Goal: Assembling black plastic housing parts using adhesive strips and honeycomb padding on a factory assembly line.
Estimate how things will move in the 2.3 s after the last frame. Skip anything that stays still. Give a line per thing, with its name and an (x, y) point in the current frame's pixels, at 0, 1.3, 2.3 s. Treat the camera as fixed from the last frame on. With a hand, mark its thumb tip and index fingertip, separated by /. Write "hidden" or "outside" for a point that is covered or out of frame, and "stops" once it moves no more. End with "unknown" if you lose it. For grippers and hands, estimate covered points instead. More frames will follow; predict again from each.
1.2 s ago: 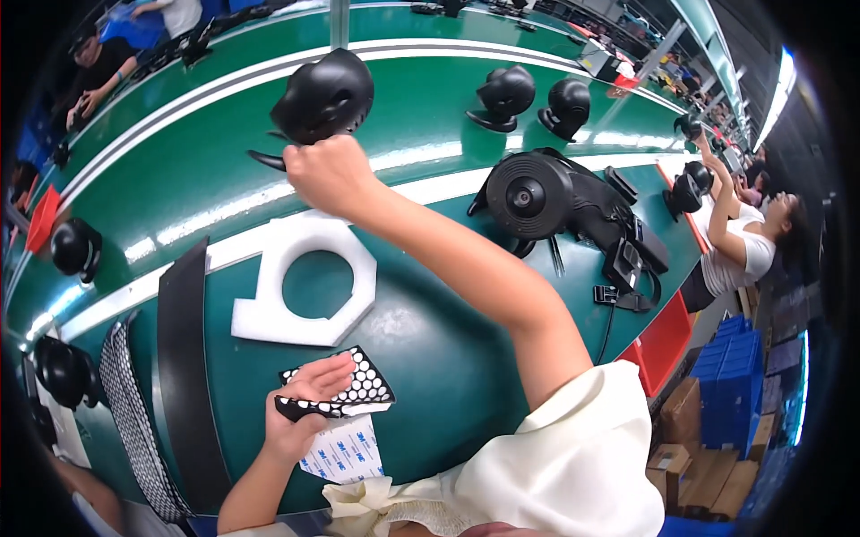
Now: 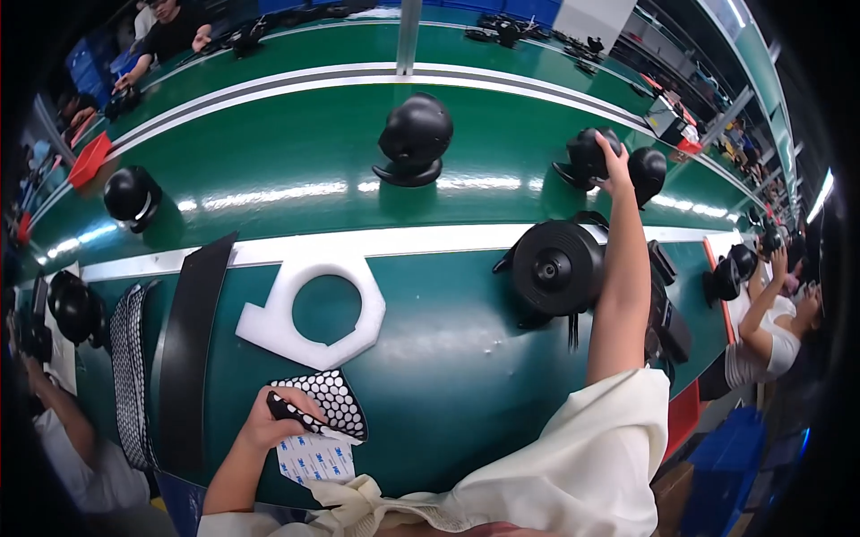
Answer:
black round plastic housing with base: (589, 158) (330, 291) (283, 316)
honeycomb-patterned adhesive pad sheet with 3M backing: (320, 413) (298, 397) (275, 415)
left hand: (300, 431)/(305, 417) (288, 377)/(303, 361) (296, 413)/(278, 397)
right hand: (598, 133)/(618, 144) (369, 222)/(387, 264) (299, 407)/(277, 386)

